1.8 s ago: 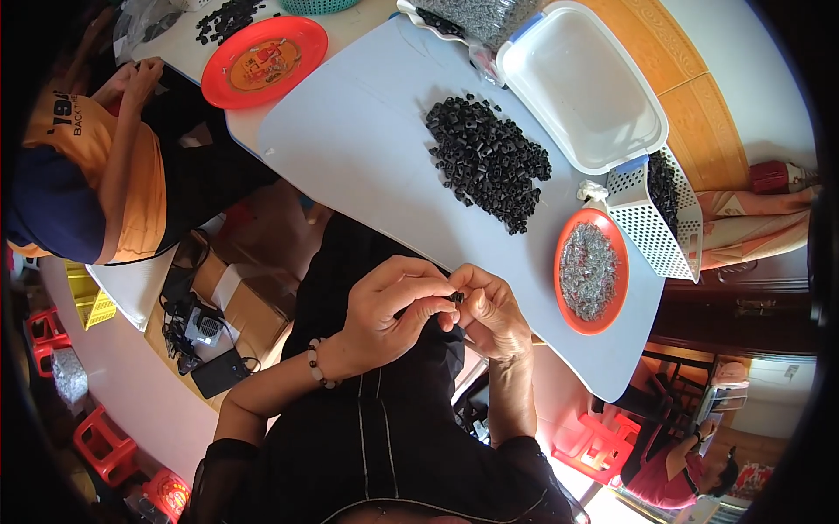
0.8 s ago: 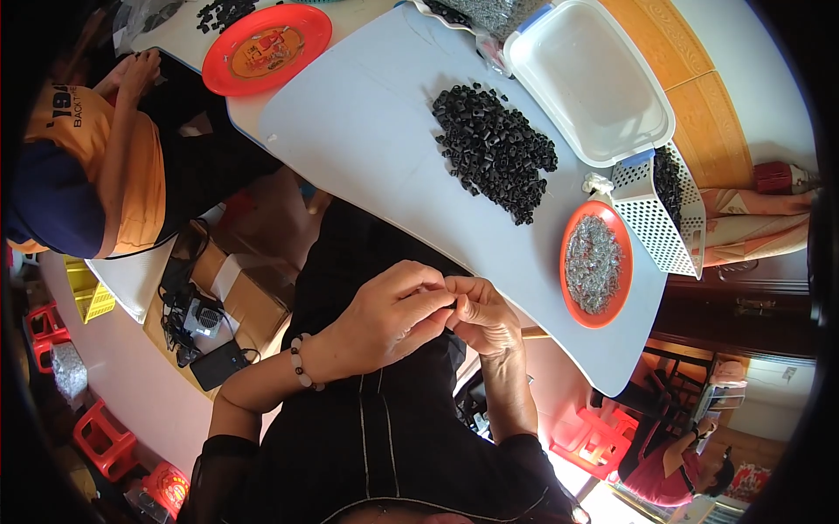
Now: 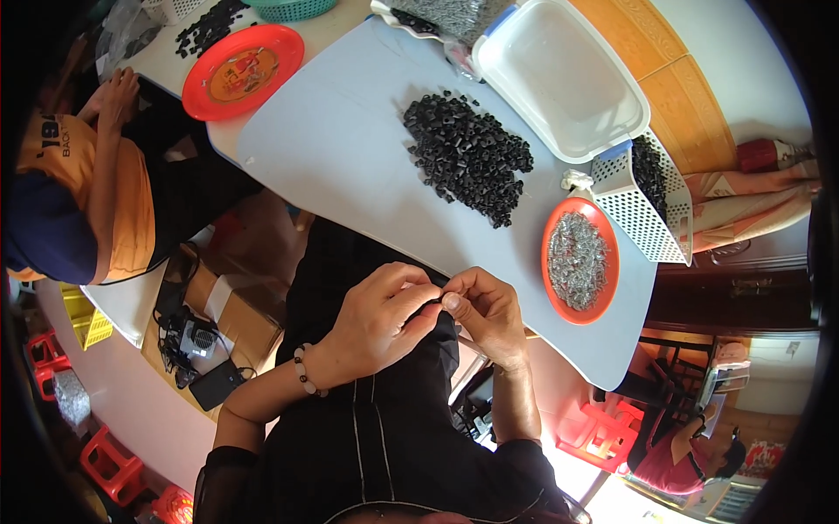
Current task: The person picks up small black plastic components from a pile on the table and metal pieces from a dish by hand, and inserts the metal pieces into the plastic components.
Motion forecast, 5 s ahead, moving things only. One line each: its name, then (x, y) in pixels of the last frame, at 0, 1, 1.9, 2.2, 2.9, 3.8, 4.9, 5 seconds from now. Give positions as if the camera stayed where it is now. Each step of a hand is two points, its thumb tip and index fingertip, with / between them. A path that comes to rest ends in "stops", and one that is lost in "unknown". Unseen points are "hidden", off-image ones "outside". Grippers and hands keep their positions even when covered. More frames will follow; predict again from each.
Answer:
small black plastic component: hidden hidden (452, 271) (458, 276) (455, 276) (475, 291) (452, 286) (452, 286)
left hand: (434, 309)/(438, 292) (440, 307)/(438, 300) (452, 276)/(454, 258) (453, 283)/(459, 269) (457, 288)/(462, 271) (469, 297)/(478, 287) (448, 296)/(453, 284) (448, 295)/(452, 284)
right hand: (446, 295)/(445, 292) (535, 159)/(534, 146) (469, 281)/(462, 264) (518, 267)/(520, 247) (570, 248)/(572, 243) (487, 292)/(503, 260) (524, 229)/(523, 219) (522, 228)/(522, 218)

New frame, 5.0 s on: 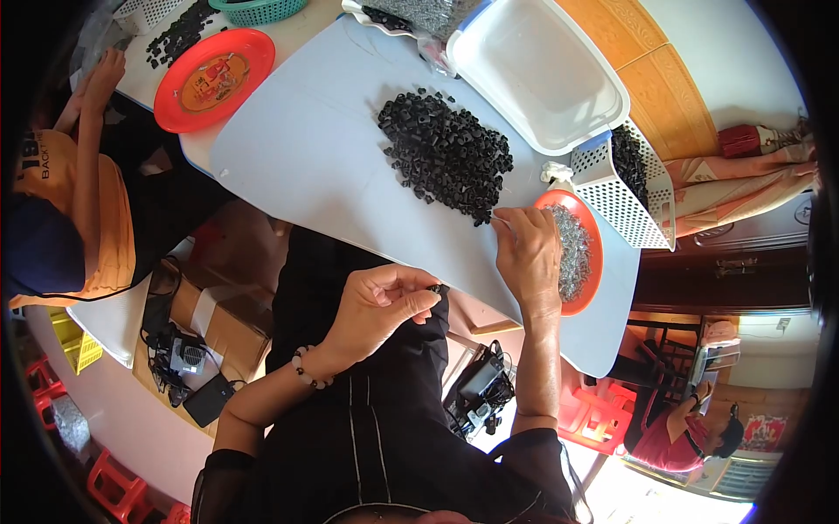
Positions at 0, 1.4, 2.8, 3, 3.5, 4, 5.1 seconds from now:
left hand: (433, 298)/(437, 285) (429, 307)/(435, 293) (423, 301)/(430, 285) (426, 300)/(428, 285) (426, 304)/(432, 298) (440, 303)/(443, 291) (400, 295)/(403, 292)
right hand: (503, 224)/(503, 214) (449, 312)/(455, 304) (455, 291)/(445, 290) (463, 283)/(449, 287) (445, 304)/(441, 299) (459, 296)/(463, 297) (629, 175)/(629, 168)

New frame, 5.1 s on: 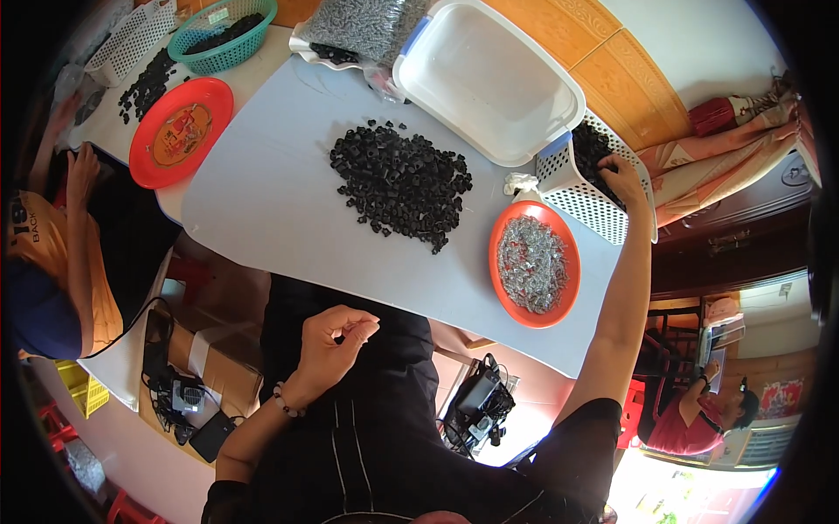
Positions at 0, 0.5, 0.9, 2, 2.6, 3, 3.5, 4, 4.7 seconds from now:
small black plastic component: hidden hidden hidden hidden hidden (455, 209) (414, 286) (407, 304) (410, 313)
left hand: (372, 327)/(375, 323) (375, 328)/(376, 325) (379, 333)/(380, 330) (402, 382)/(404, 380) outside (457, 450)/(471, 453) (407, 294)/(408, 277) (403, 309)/(407, 298) (407, 315)/(407, 308)
right hand: (600, 170)/(599, 162) (618, 174)/(621, 167) (580, 177)/(572, 178) (462, 214)/(457, 204) (457, 211)/(465, 207) (466, 214)/(468, 206) (428, 291)/(425, 276) (513, 258)/(517, 243) (525, 252)/(527, 242)

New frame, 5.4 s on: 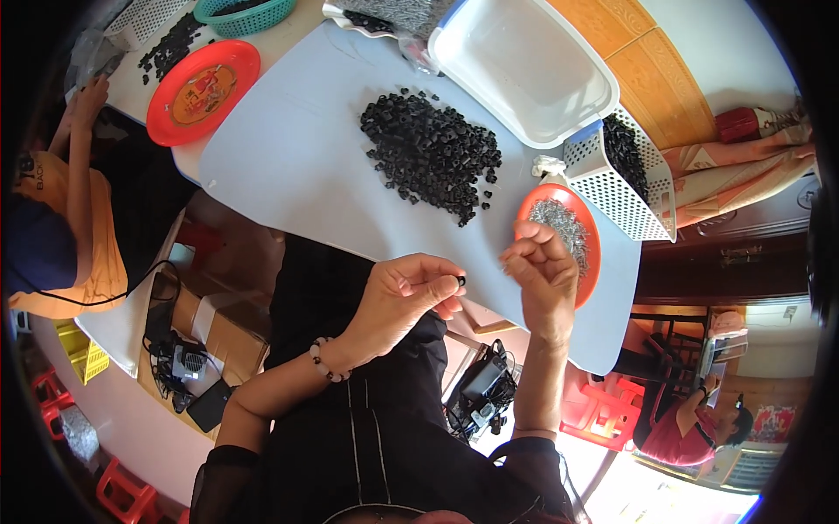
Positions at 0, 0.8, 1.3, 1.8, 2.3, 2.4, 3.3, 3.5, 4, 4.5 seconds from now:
small black plastic component: (460, 280) (429, 276) (426, 281) (417, 276) (418, 290) (419, 293) (410, 307) (409, 308) (412, 319) (406, 300)
small black plastic component: (485, 206) (485, 206) (485, 205) (471, 232) (427, 292) (427, 293) (414, 305) (412, 305) (413, 317) (407, 300)
left hand: (452, 282)/(459, 274) (420, 278)/(430, 271) (418, 281)/(425, 276) (412, 282)/(418, 271) (414, 298)/(416, 283) (414, 301)/(416, 286) (410, 320)/(402, 301) (405, 316)/(399, 300) (403, 318)/(404, 309) (395, 304)/(400, 291)
right hand: (510, 260)/(518, 223) (495, 235)/(492, 220) (496, 210)/(495, 200) (482, 237)/(477, 225) (435, 295)/(434, 284) (434, 298)/(434, 287) (424, 303)/(423, 294) (420, 304)/(417, 295) (416, 320)/(422, 316) (408, 303)/(413, 299)

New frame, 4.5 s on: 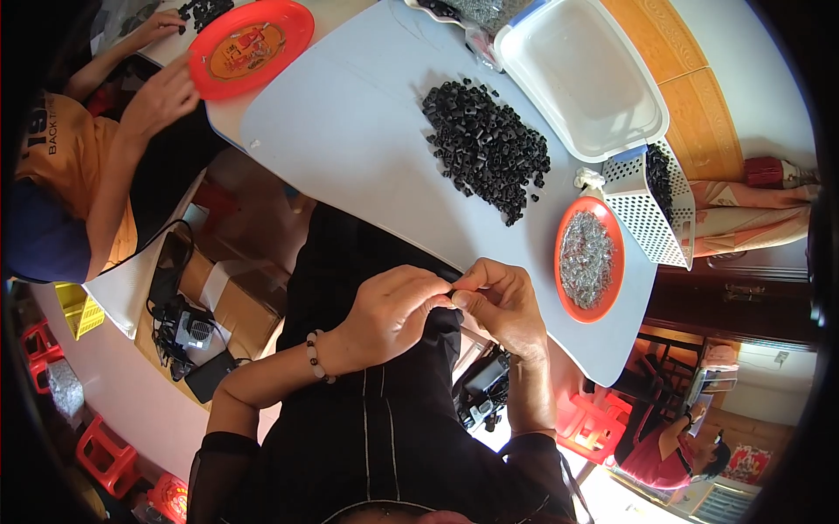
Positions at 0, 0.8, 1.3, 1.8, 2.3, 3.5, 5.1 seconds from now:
small black plastic component: hidden hidden hidden (523, 188) (465, 272) (454, 274) (469, 287)
left hand: (437, 296)/(447, 284) (466, 294)/(462, 282) (458, 288)/(455, 283) (455, 281)/(455, 267) (457, 279)/(462, 264) (452, 282)/(456, 269) (461, 293)/(466, 282)
right hand: (451, 297)/(455, 293) (613, 216)/(610, 213) (551, 178)/(558, 182) (530, 192)/(531, 194) (479, 272)/(477, 267) (584, 246)/(587, 246) (542, 217)/(542, 212)

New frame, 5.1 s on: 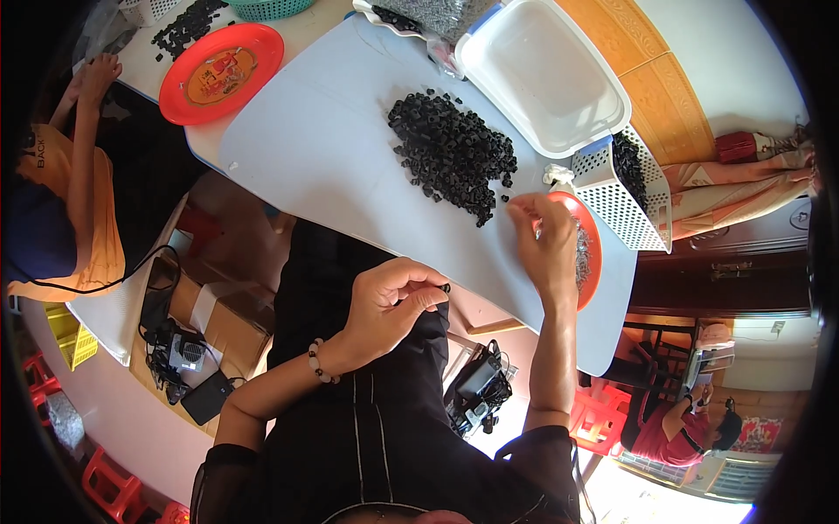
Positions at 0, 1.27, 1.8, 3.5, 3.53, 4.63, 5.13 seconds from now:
small black plastic component: (446, 287) (444, 301) (437, 312) (431, 285) (432, 285) hidden hidden
small black plastic component: (505, 198) (450, 300) (440, 310) (436, 284) (436, 285) hidden hidden
left hand: (439, 294)/(442, 283) (440, 304)/(438, 292) (422, 308)/(432, 304) (426, 298)/(432, 257) (427, 299)/(434, 258) (427, 289)/(435, 277) (423, 287)/(428, 276)
right hand: (513, 215)/(513, 210) (456, 304)/(458, 295) (439, 316)/(447, 312) (473, 267)/(446, 286) (471, 268)/(445, 286) (634, 180)/(636, 182) (507, 213)/(503, 198)

